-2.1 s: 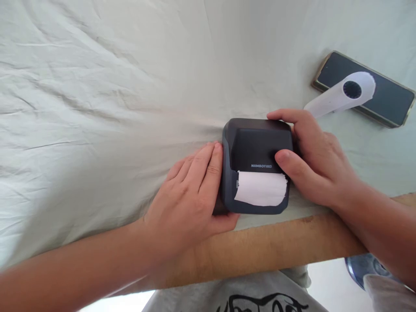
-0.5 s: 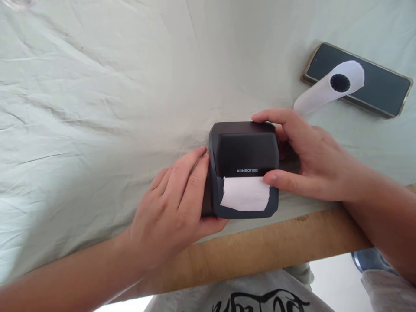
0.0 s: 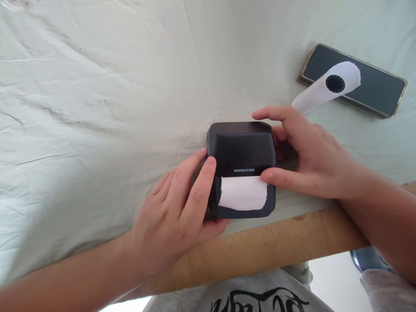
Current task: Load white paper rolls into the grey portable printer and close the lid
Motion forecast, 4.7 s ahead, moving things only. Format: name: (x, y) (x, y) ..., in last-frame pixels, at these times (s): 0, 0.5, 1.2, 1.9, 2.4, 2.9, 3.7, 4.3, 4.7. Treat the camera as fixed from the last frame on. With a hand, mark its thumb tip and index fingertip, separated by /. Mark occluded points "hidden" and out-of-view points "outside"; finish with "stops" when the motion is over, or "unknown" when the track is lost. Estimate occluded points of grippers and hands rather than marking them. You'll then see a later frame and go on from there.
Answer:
white paper roll with small core: (243, 192) (243, 192) (243, 192) (243, 192) (240, 158) (383, 116) (290, 140) (291, 136) (291, 136)
thin white paper roll with wide black core: (323, 90) (323, 90) (323, 90) (323, 90) (323, 90) (323, 90) (323, 90) (321, 92) (315, 95)
left hand: (222, 199)/(220, 156) (227, 201)/(215, 154) (237, 200)/(234, 142) (231, 212)/(215, 147) (231, 214)/(216, 147) (228, 210)/(219, 144) (229, 212)/(220, 142) stops
right hand: (249, 176)/(244, 123) (251, 172)/(245, 125) (245, 185)/(239, 117) (274, 128)/(286, 127) (247, 147)/(247, 147) unknown

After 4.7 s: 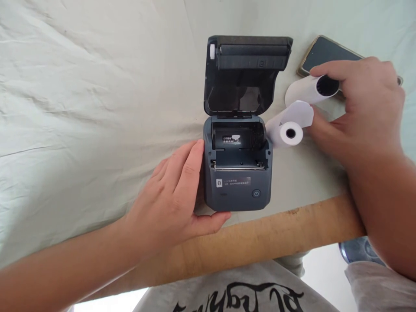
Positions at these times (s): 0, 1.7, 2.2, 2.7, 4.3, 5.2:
thin white paper roll with wide black core: (312, 90) hidden hidden hidden (244, 178) (242, 184)
left hand: (223, 203)/(217, 134) (225, 203)/(218, 134) (226, 201)/(216, 138) (228, 205)/(212, 144) (226, 205)/(234, 181) (227, 204)/(218, 147)

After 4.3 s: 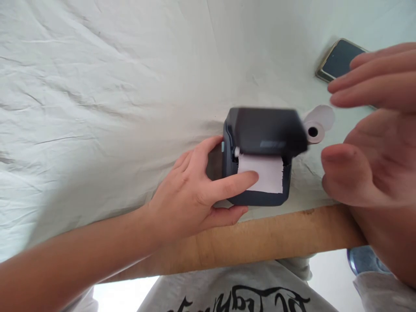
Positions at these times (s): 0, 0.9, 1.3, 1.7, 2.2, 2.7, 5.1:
left hand: (241, 200)/(252, 175) (243, 198)/(240, 141) (243, 198)/(229, 136) (246, 201)/(240, 140) (256, 201)/(261, 126) (247, 198)/(245, 132) (126, 96)/(187, 107)

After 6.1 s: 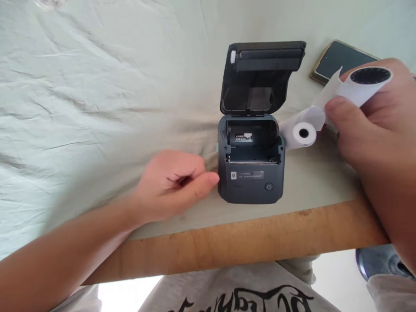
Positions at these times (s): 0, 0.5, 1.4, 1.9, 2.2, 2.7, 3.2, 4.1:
thin white paper roll with wide black core: (354, 89) (339, 96) (347, 94) stops
left hand: (217, 172)/(181, 192) (212, 183)/(179, 196) (212, 184)/(187, 197) (213, 183)/(185, 196) (214, 183)/(187, 195) (212, 184)/(184, 197) (212, 184)/(184, 198) (215, 184)/(180, 201)
right hand: (322, 105)/(315, 88) (325, 114)/(314, 90) (284, 145)/(286, 123) (288, 152)/(277, 122) (281, 151)/(287, 105) (277, 152)/(289, 99) (279, 151)/(296, 96) unknown

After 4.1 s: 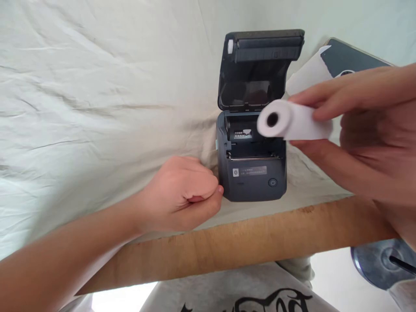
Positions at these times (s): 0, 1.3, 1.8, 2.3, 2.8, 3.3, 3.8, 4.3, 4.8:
white paper roll with small core: hidden (248, 146) (251, 156) (255, 179) stops
left hand: (217, 183)/(180, 201) (233, 196)/(243, 159) (222, 195)/(240, 183) (223, 193)/(239, 186) (229, 192)/(248, 147) (227, 190)/(246, 149) (226, 191)/(245, 151) (225, 191)/(245, 150) (227, 191)/(249, 151)

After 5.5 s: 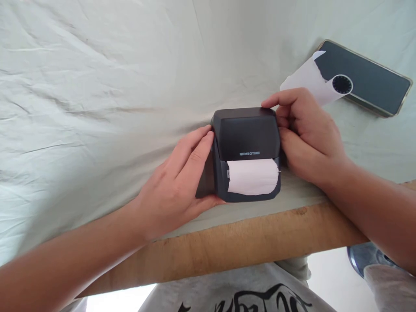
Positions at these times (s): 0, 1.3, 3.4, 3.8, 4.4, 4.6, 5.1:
white paper roll with small core: (253, 176) (253, 176) hidden (363, 107) (342, 116) stops
thin white paper roll with wide black core: (322, 85) (322, 85) (322, 85) (322, 85) (322, 85) (304, 91) (311, 109)
left hand: (230, 195)/(229, 126) (227, 191)/(224, 135) (235, 198)/(222, 135) (233, 200)/(221, 136) (233, 200)/(221, 137) (232, 199)/(222, 136) (233, 197)/(219, 137)
right hand: (269, 130)/(258, 112) (276, 135)/(258, 101) unknown

